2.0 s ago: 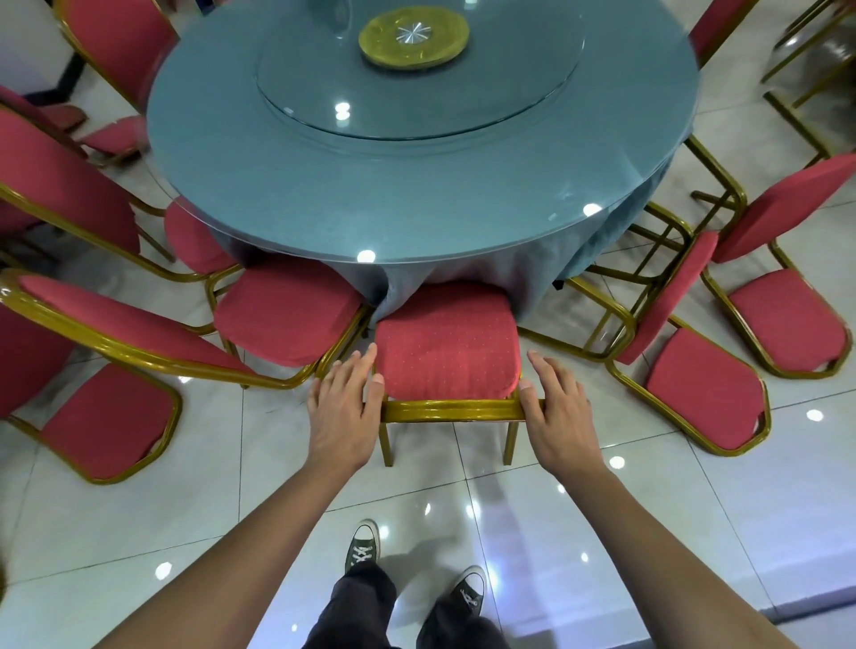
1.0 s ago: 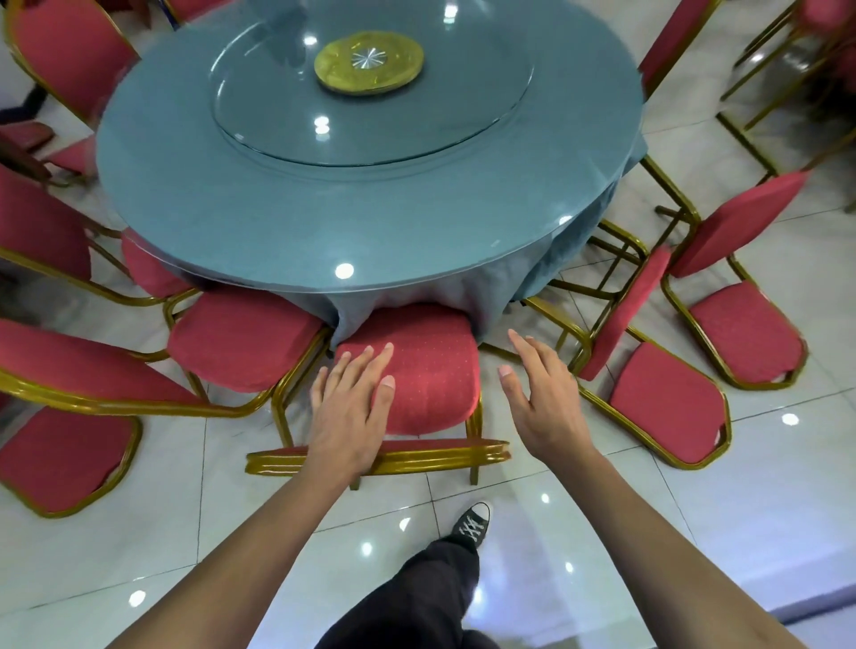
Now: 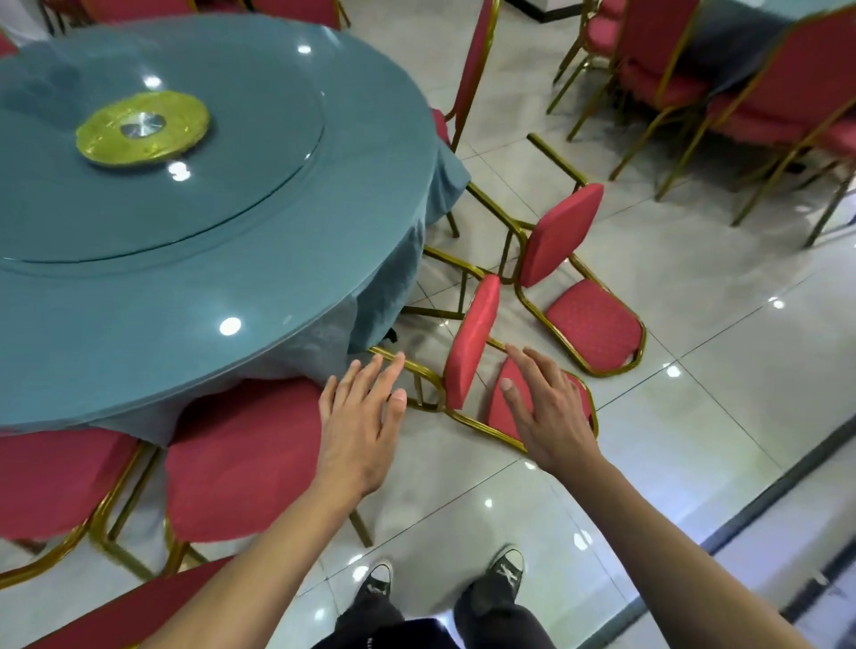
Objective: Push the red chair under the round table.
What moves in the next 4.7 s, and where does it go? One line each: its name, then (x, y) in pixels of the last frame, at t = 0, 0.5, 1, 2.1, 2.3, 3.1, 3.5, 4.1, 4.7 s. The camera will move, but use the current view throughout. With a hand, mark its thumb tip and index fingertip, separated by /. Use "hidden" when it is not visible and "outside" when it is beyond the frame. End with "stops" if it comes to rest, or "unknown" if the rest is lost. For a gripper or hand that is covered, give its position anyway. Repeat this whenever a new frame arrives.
left hand: (392, 388)/(397, 354) (467, 377)/(454, 344) (502, 291)/(487, 272) (634, 262)/(594, 253) (660, 286)/(616, 277) (673, 297)/(629, 297) (643, 346)/(612, 350) (567, 410)/(548, 409) (550, 427)/(530, 429)
right hand: (507, 378)/(511, 344) (587, 333)/(578, 302) (593, 280)/(585, 256) (655, 221)/(631, 209) (672, 228)/(646, 214) (669, 238)/(641, 227) (629, 278)/(610, 268) (566, 366)/(552, 354) (553, 384)/(542, 368)

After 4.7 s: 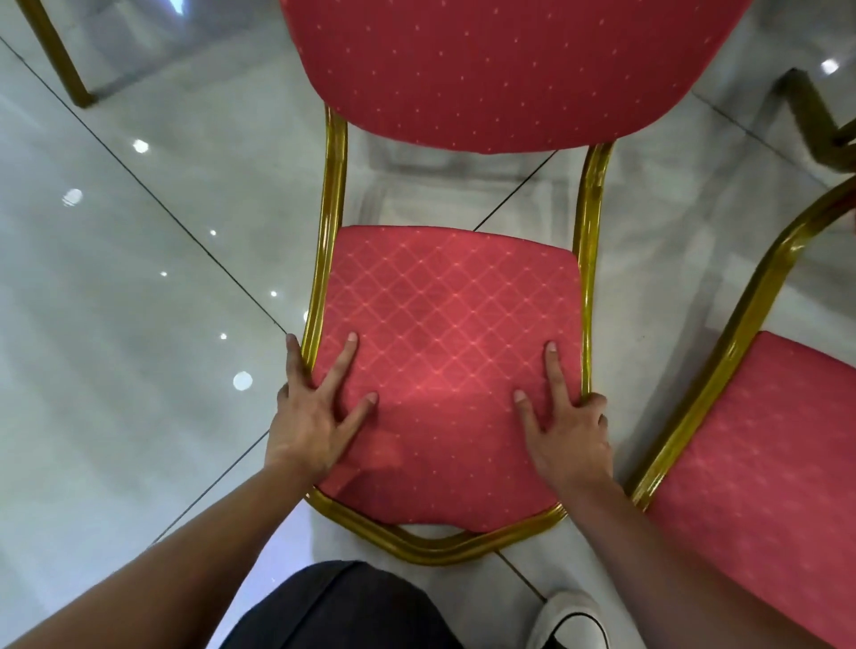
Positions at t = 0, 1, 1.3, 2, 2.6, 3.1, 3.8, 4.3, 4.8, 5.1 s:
red chair with gold frame: (465, 214) outside hidden hidden hidden hidden hidden hidden hidden hidden

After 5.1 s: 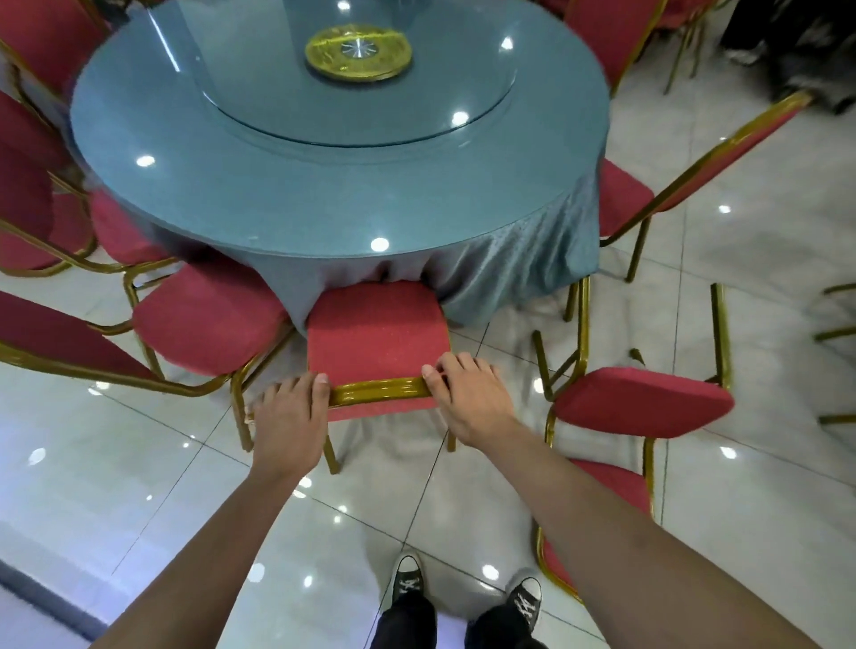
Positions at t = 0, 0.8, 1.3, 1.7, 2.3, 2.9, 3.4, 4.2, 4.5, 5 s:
red chair with gold frame: (379, 351) (346, 351) stops
red chair with gold frame: (622, 431) (622, 431) (622, 431) (622, 431) (622, 431) (622, 431) (622, 431) (602, 456) (608, 458) (648, 479)
left hand: (315, 373)/(323, 396) (611, 469)/(590, 466) (844, 569)/(777, 542) outside/(824, 503) outside (764, 597)/(734, 569) (624, 557)/(607, 539) (578, 543)/(564, 519) (583, 548)/(568, 522) (621, 582)/(601, 555)
right hand: (428, 367)/(439, 380) (751, 491)/(721, 467) outside outside outside (846, 559)/(822, 538) (683, 548)/(682, 532) (634, 546)/(645, 527) (640, 550)/(651, 530) (697, 587)/(705, 561)

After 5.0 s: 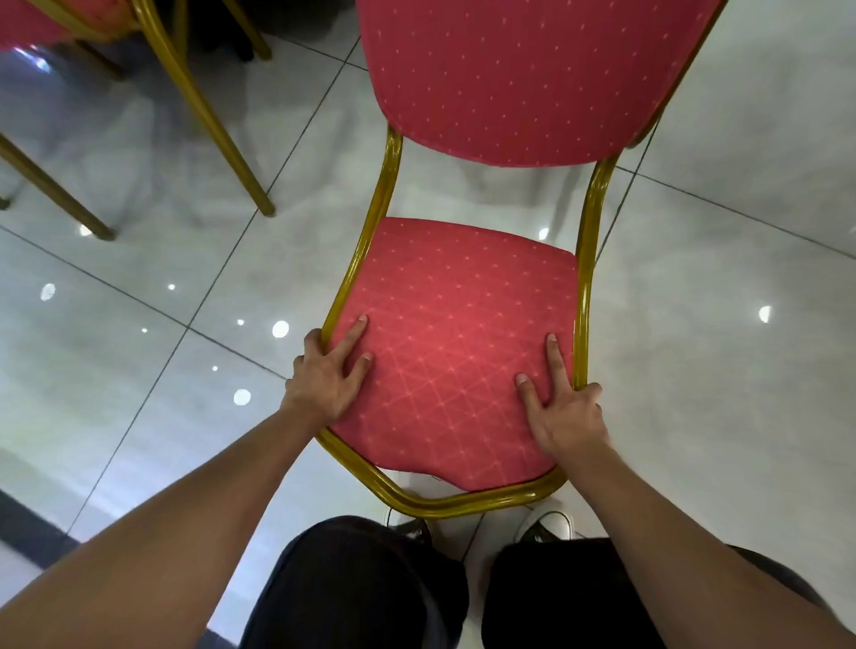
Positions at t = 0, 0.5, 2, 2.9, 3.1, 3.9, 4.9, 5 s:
red chair with gold frame: (492, 201) (500, 212) outside outside outside outside outside outside
left hand: (371, 354)/(360, 316) (284, 451)/(263, 377) unknown
right hand: (519, 374)/(556, 336) (620, 453)/(658, 381) unknown

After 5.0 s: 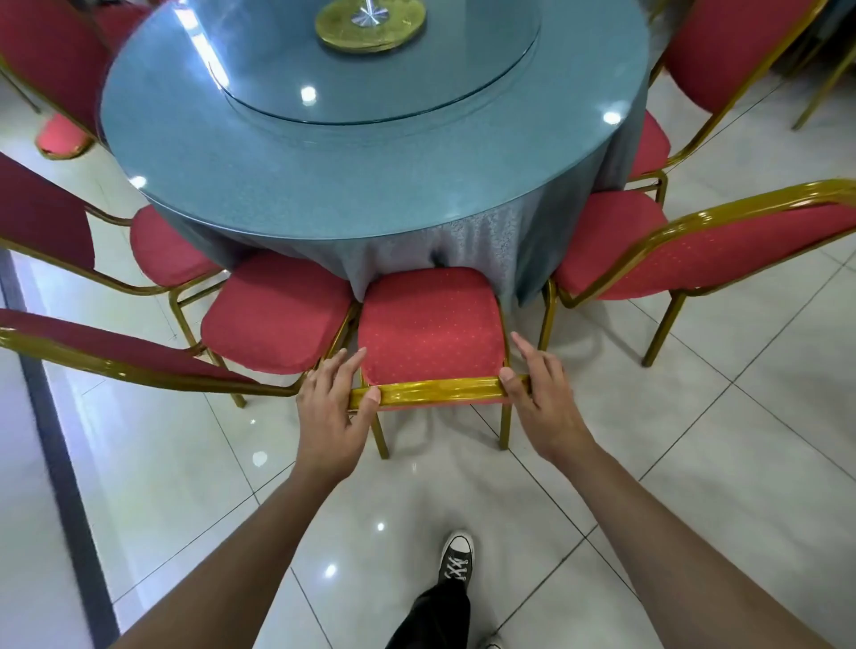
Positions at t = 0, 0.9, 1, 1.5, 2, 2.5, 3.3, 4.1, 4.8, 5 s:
red chair with gold frame: (623, 246) (623, 246) (623, 246) (623, 246) (623, 246) (623, 246) (623, 246) (637, 251) (636, 262) (634, 265)
left hand: (368, 385)/(361, 349) (390, 362)/(376, 330) (389, 361)/(377, 329) (468, 325)/(456, 298) (678, 265)/(646, 240) (750, 214)/(714, 196) (736, 174)/(701, 161) (717, 204)/(692, 191) (805, 237)/(766, 228) (823, 236)/(775, 236)
right hand: (507, 368)/(514, 334) (520, 337)/(526, 310) (520, 337)/(526, 310) (599, 316)/(593, 291) (800, 247)/(779, 218) outside outside/(848, 140) outside/(841, 184) outside outside

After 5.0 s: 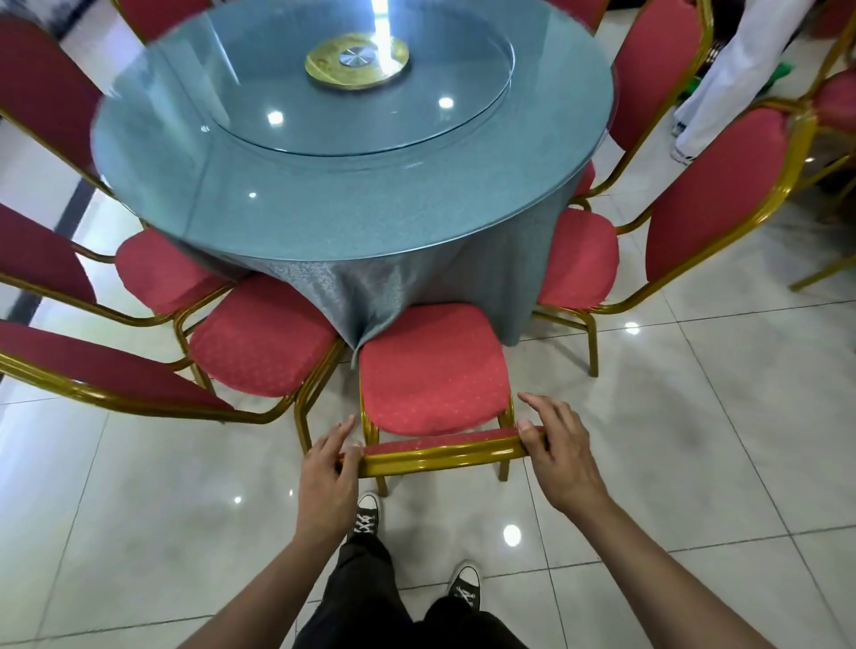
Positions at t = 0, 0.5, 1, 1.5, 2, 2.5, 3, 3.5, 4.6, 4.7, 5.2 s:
red chair with gold frame: (435, 384) (440, 367) (443, 351) (446, 352) (462, 344) (462, 344) (462, 344) (462, 344) hidden hidden hidden
left hand: (354, 439)/(355, 415) (400, 401)/(393, 379) (430, 366)/(419, 351) (431, 366)/(420, 349) (491, 279)/(474, 259) (718, 142)/(688, 133) outside outside outside outside outside
right hand: (527, 416)/(522, 392) (554, 367)/(542, 352) (568, 320)/(555, 313) (566, 321)/(556, 312) (580, 232)/(572, 210) (823, 122)/(802, 106) outside outside outside outside outside

